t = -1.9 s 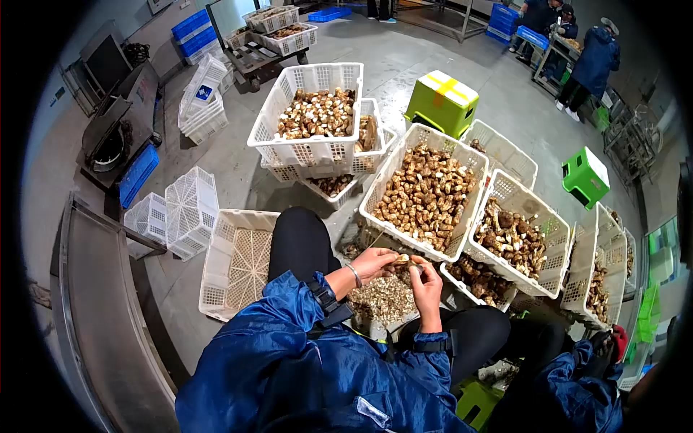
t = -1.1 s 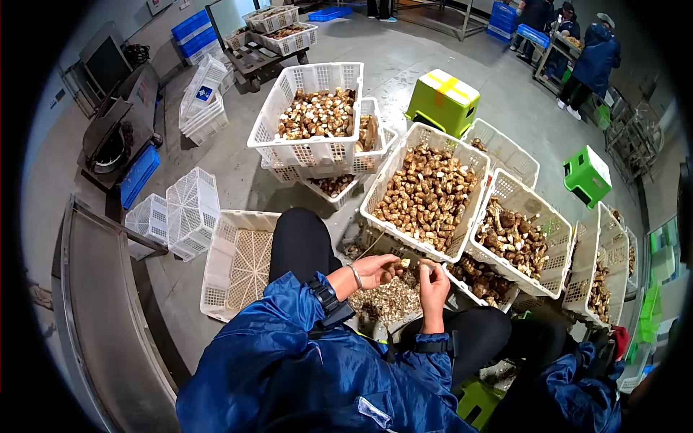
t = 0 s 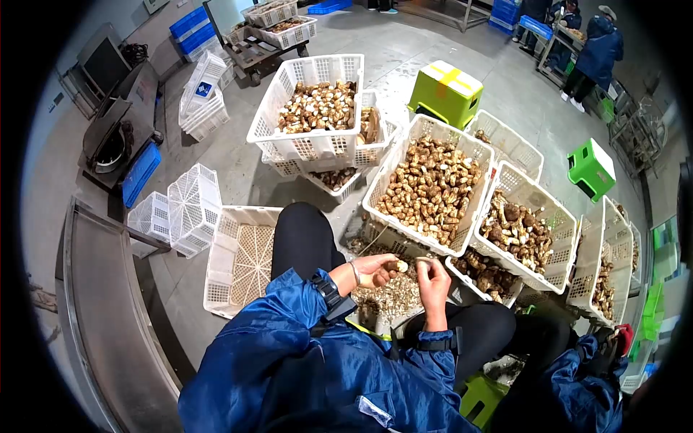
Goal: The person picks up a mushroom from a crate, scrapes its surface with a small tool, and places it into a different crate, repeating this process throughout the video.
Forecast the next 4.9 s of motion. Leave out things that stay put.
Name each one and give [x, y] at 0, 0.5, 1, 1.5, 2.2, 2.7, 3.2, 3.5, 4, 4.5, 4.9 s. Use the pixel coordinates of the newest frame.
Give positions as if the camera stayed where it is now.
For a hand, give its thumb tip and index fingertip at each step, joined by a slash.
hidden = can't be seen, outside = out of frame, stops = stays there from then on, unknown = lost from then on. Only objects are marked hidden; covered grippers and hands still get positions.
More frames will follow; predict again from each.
small metal scraper: [420, 263] [428, 258] [423, 246] [423, 246] [425, 249] [428, 243] [427, 241] [427, 244] [447, 241] [437, 258] [442, 263]
small brown mushroom: hidden hidden hidden hidden hidden hidden hidden [433, 175] [429, 220] [424, 252] [431, 255]
left hand: [398, 257]/[399, 266] [343, 125]/[350, 127] [428, 178]/[431, 169] [418, 191]/[419, 191] [417, 199]/[420, 196] [438, 173]/[436, 168] [442, 178]/[433, 172] [441, 177]/[433, 174] [431, 225]/[430, 215] [420, 257]/[420, 243] [419, 262]/[426, 250]
right hand: [421, 263]/[421, 263] [426, 260]/[429, 267] [422, 247]/[422, 248] [421, 245]/[421, 247] [424, 251]/[424, 254] [426, 243]/[426, 245] [426, 238]/[425, 243] [427, 241]/[426, 245] [446, 242]/[446, 240] [435, 259]/[435, 255] [439, 262]/[436, 258]

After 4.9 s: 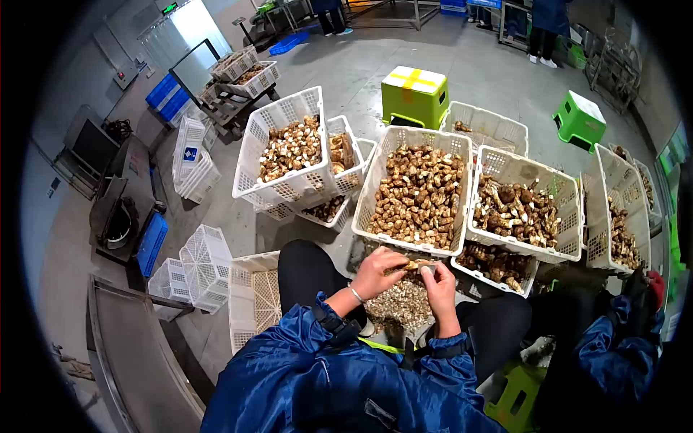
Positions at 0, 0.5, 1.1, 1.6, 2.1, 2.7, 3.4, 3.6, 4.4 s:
small metal scraper: [427, 268] [424, 270] [424, 273] [427, 266] [428, 266] [426, 265] [426, 265] [430, 264] [410, 259]
small brown mushroom: [413, 264] [414, 267] [413, 274] [408, 266] [411, 269] [407, 272] [401, 275] [358, 229] hidden
left hand: [403, 273]/[405, 260] [396, 276]/[407, 270] [396, 277]/[405, 274] [403, 271]/[404, 264] [402, 268]/[408, 266] [399, 266]/[408, 270] [395, 268]/[403, 276] [356, 217]/[363, 219] [421, 173]/[425, 167]
right hand: [423, 268]/[420, 265] [418, 270]/[415, 268] [419, 272]/[419, 277] [424, 267]/[424, 262] [426, 269]/[424, 269] [425, 268]/[427, 264] [426, 267]/[427, 262] [427, 267]/[430, 261] [409, 256]/[411, 255]

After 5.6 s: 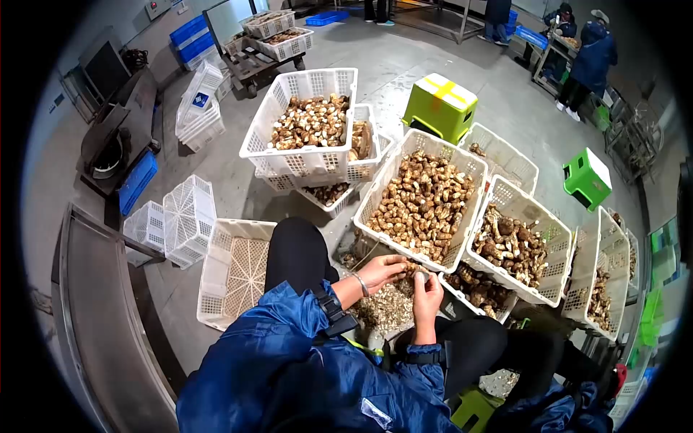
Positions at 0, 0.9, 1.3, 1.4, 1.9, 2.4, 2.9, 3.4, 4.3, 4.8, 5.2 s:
small metal scraper: [420, 275] [421, 278] [427, 278] [423, 277] [419, 277] [427, 276] [428, 264] [431, 263] [425, 279] stops
long brown mushroom: hidden hidden hidden hidden hidden hidden hidden [426, 199] [400, 272] stops
left hand: [403, 265]/[406, 260] [405, 273]/[405, 260] [406, 270]/[405, 268] [405, 269]/[405, 268] [400, 272]/[406, 258] [332, 140]/[324, 115] [429, 211]/[428, 201] [431, 207]/[424, 202] [387, 271]/[394, 260] [390, 267]/[395, 266] [389, 262]/[396, 264]
right hand: [418, 274]/[417, 274] [422, 277]/[420, 278] [427, 276]/[423, 277] [422, 275]/[422, 271] [418, 276]/[417, 272] [428, 274]/[424, 276] [427, 264]/[423, 266] [428, 262]/[425, 263] [422, 277]/[417, 276] stops

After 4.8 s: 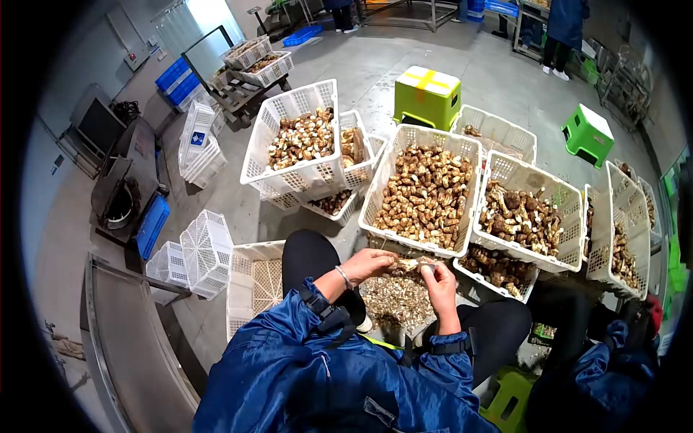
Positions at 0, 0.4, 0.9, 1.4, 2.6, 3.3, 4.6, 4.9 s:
left hand: [392, 259]/[398, 258] [390, 254]/[399, 255] [398, 269]/[398, 253] [399, 267]/[399, 264] [398, 274]/[396, 264] [393, 276]/[398, 260] [392, 269]/[401, 273] [390, 269]/[401, 275]

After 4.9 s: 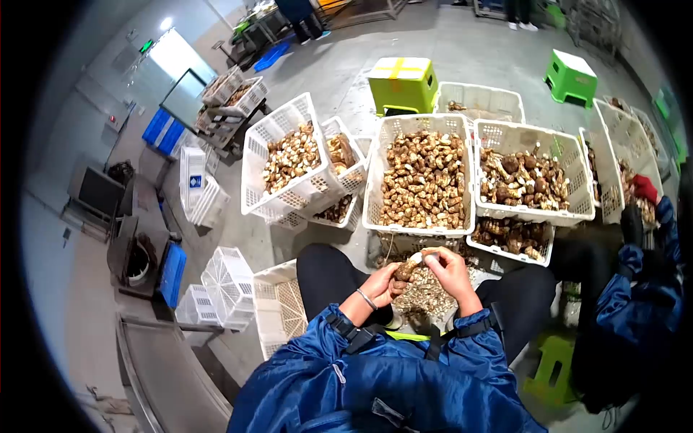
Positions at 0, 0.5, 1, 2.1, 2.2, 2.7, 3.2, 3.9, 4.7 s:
small metal scraper: [430, 257] [443, 252] [435, 249] [450, 225] [451, 225] [437, 237] [443, 243] stops
long brown mushroom: [407, 267] [406, 266] [339, 175] hidden hidden hidden hidden hidden hidden
gray-brown mushroom: hidden hidden hidden [448, 182] [436, 188] [415, 224] [422, 241] [423, 249] [416, 239]
left hand: [399, 262]/[411, 266] [401, 264]/[410, 269] [329, 165]/[342, 165] [446, 184]/[445, 183] [436, 191]/[435, 187] [424, 231]/[413, 213] [418, 235]/[423, 236] [417, 239]/[424, 243] [422, 244]/[411, 226]
right hand: [428, 258]/[425, 255] [440, 251]/[435, 248] [433, 249]/[435, 251] [446, 224]/[445, 220] [447, 224]/[448, 219] [435, 238]/[435, 234] [439, 244]/[439, 244] [437, 249]/[439, 245] [441, 250]/[443, 246]

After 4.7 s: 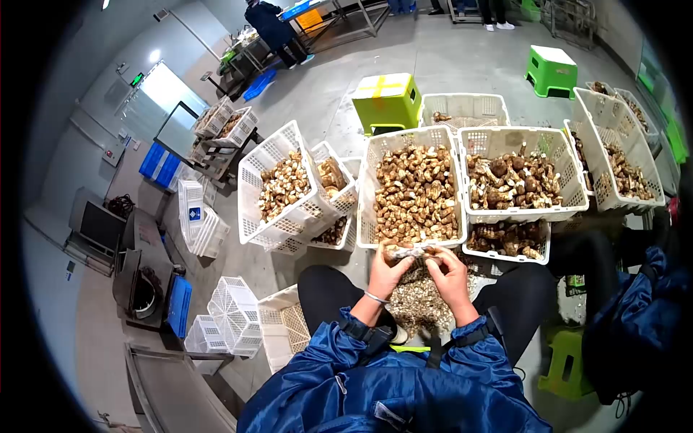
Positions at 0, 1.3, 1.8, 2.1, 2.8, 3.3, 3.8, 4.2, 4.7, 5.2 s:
small metal scraper: [431, 260] [438, 250] [431, 242] [441, 236] [429, 247] [434, 255] [431, 260] [426, 263] [435, 258] [429, 262]
gray-brown mushroom: [404, 253] [322, 200] hidden hidden hidden hidden hidden hidden hidden hidden
thick pale-stemmed mushroom: hidden hidden [427, 183] [434, 183] [408, 239] [412, 256] stops
left hand: [411, 258]/[399, 242] [306, 195]/[320, 189] [435, 186]/[424, 184] [440, 186]/[429, 179] [407, 243]/[405, 229] [411, 264]/[407, 249] [406, 266]/[405, 254] stops
right hand: [429, 262]/[431, 258] [437, 252]/[437, 252] [428, 241]/[428, 241] [437, 236]/[436, 235] [425, 247]/[426, 243] [432, 256]/[431, 255] [428, 261]/[427, 257] [424, 264]/[427, 261] [433, 258]/[433, 257] [427, 262]/[429, 260]

